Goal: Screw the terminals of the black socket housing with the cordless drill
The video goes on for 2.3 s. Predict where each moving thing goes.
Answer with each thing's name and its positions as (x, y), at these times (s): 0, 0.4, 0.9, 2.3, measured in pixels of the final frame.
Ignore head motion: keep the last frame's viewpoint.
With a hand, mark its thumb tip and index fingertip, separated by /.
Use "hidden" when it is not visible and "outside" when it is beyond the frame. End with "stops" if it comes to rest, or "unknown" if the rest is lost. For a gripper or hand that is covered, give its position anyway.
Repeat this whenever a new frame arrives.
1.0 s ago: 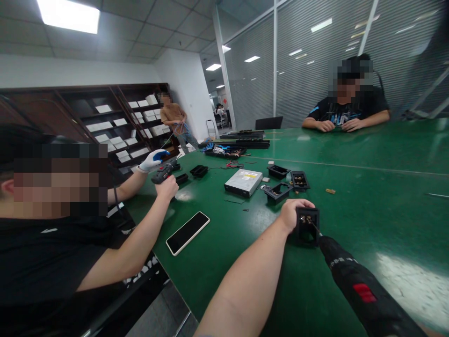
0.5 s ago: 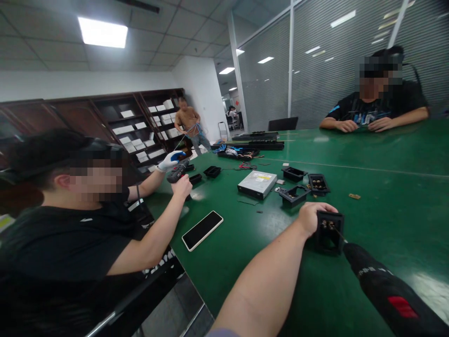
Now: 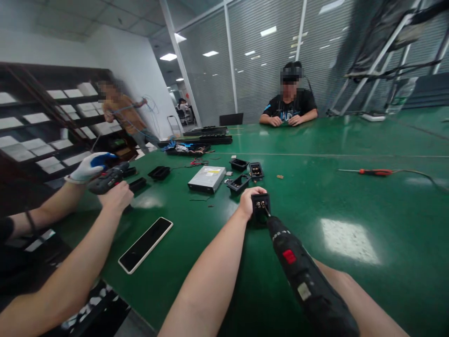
right hand: (294, 289)/(297, 285) (309, 294)/(301, 291) (315, 286)/(304, 292) (313, 281)/(314, 297)

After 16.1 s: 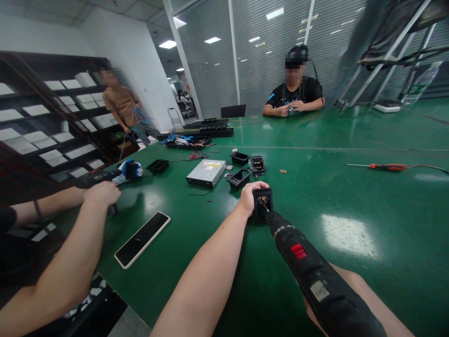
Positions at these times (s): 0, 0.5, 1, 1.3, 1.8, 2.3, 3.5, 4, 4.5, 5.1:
black cordless drill with red switch: hidden hidden (309, 271) (308, 271) (314, 260) (311, 264) (331, 258) (330, 257) (298, 271) (297, 271)

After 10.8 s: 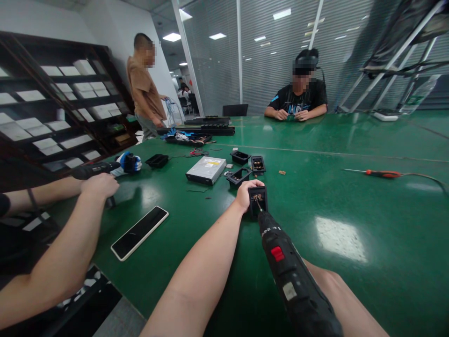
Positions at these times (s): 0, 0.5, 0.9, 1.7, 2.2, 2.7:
right hand: (288, 295)/(291, 304) (290, 299)/(286, 298) (287, 292)/(286, 297) (289, 292)/(283, 293) (288, 293)/(282, 290) (285, 296)/(285, 299)

